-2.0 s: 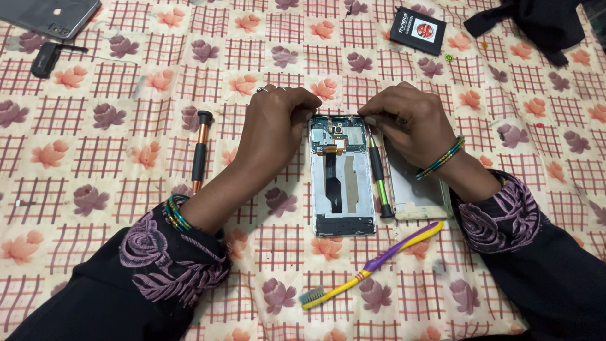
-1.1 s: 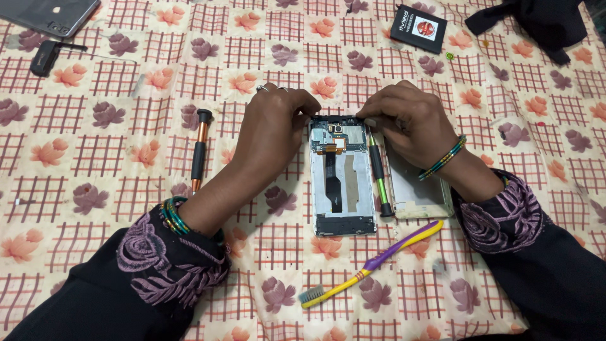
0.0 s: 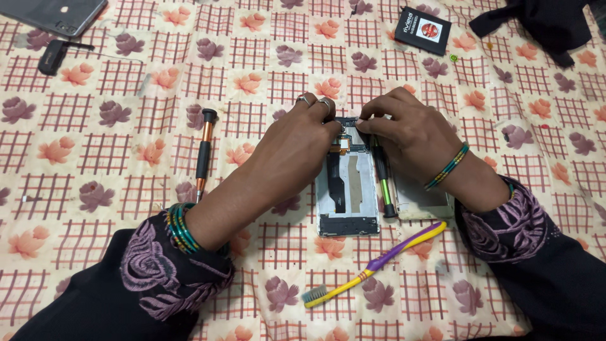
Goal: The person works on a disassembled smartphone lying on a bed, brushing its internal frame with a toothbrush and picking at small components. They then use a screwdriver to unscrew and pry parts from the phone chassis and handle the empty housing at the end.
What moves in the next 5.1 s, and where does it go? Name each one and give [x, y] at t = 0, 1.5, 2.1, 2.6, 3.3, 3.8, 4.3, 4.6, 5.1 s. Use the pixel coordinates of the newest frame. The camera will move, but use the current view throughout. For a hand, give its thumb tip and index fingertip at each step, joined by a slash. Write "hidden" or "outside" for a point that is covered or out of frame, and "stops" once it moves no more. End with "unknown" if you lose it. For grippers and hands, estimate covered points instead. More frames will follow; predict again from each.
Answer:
left hand: [319, 142]/[332, 132] [319, 246]/[344, 96] [319, 246]/[343, 97] [340, 211]/[343, 114] [334, 163]/[334, 129] [336, 164]/[339, 129] stops
right hand: [378, 136]/[360, 127] [370, 191]/[357, 114] [370, 191]/[356, 118] [364, 197]/[359, 127] [378, 169]/[372, 124] [417, 165]/[411, 155] [395, 131]/[397, 117] [380, 116]/[373, 107] [369, 120]/[373, 112]

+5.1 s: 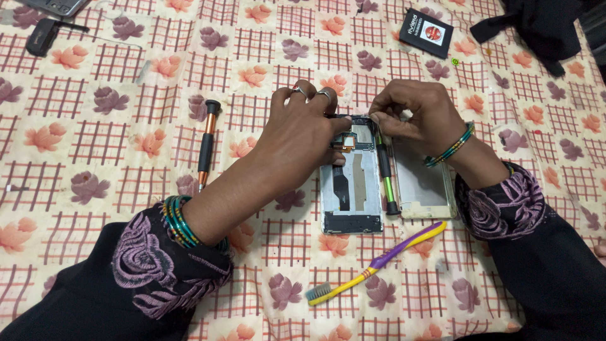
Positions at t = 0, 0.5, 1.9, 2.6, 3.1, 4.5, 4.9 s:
right hand: [375, 118]/[379, 111] [370, 123]/[368, 115] [388, 109]/[387, 108] [367, 122]/[370, 112] [369, 124]/[368, 115] [373, 116]/[369, 109] [375, 122]/[371, 114]

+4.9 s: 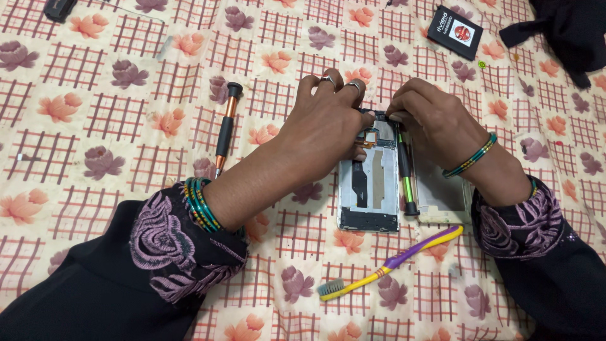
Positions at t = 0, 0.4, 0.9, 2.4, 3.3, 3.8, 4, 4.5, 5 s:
green and black screwdriver: [405, 170] [405, 170] [405, 170] [405, 170] [442, 118] [460, 72] [396, 144] [382, 160] [489, 69]
right hand: [399, 119]/[396, 110] [401, 120]/[391, 113] [397, 117]/[396, 109] [412, 119]/[402, 108] [481, 119]/[474, 107] [478, 71]/[505, 35] [479, 78]/[481, 51] [384, 151]/[392, 124] [485, 80]/[489, 55]

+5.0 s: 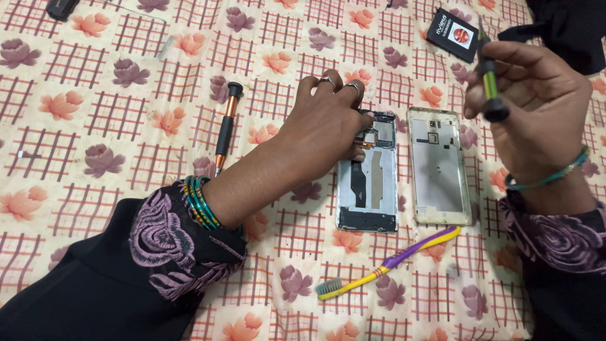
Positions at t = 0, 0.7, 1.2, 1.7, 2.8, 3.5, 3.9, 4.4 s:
green and black screwdriver: [488, 71] [405, 116] [395, 122] [399, 117] [405, 115] [397, 121] [408, 107] [402, 111]
right hand: [483, 82]/[487, 56] [402, 126]/[395, 110] [399, 127]/[389, 112] [394, 128]/[397, 113] [399, 125]/[398, 112] [398, 130]/[390, 112] [402, 116]/[401, 106] [400, 118]/[395, 110]

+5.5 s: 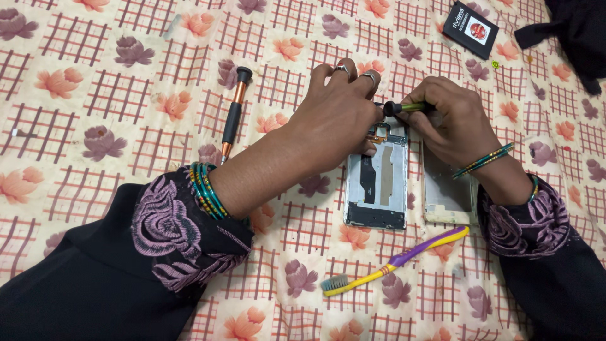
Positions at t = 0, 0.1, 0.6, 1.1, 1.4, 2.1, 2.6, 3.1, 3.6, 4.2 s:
green and black screwdriver: [415, 107] [416, 107] [418, 104] [412, 114] [423, 109] [412, 109] [412, 109] [413, 104] [430, 98] [416, 111]
right hand: [409, 114]/[412, 107] [410, 114]/[412, 108] [416, 110]/[413, 106] [412, 121]/[407, 109] [423, 117]/[415, 105] [408, 116]/[415, 106] [414, 115]/[416, 106] [407, 111]/[417, 106] [409, 107]/[419, 110] [411, 114]/[417, 113]

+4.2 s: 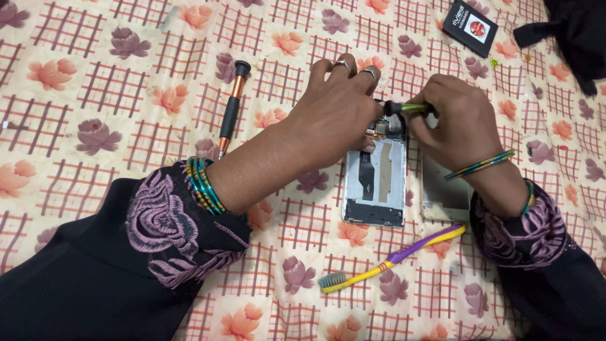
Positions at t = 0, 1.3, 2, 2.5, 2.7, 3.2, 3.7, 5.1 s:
green and black screwdriver: [416, 108] [447, 111] [412, 104] [431, 98] [516, 55] [470, 72] [463, 74] [457, 66]
right hand: [411, 111]/[416, 110] [437, 126]/[440, 122] [412, 114]/[408, 103] [419, 103]/[412, 93] [482, 67]/[480, 55] [466, 73]/[523, 37] [458, 78]/[513, 43] [460, 57]/[503, 1]

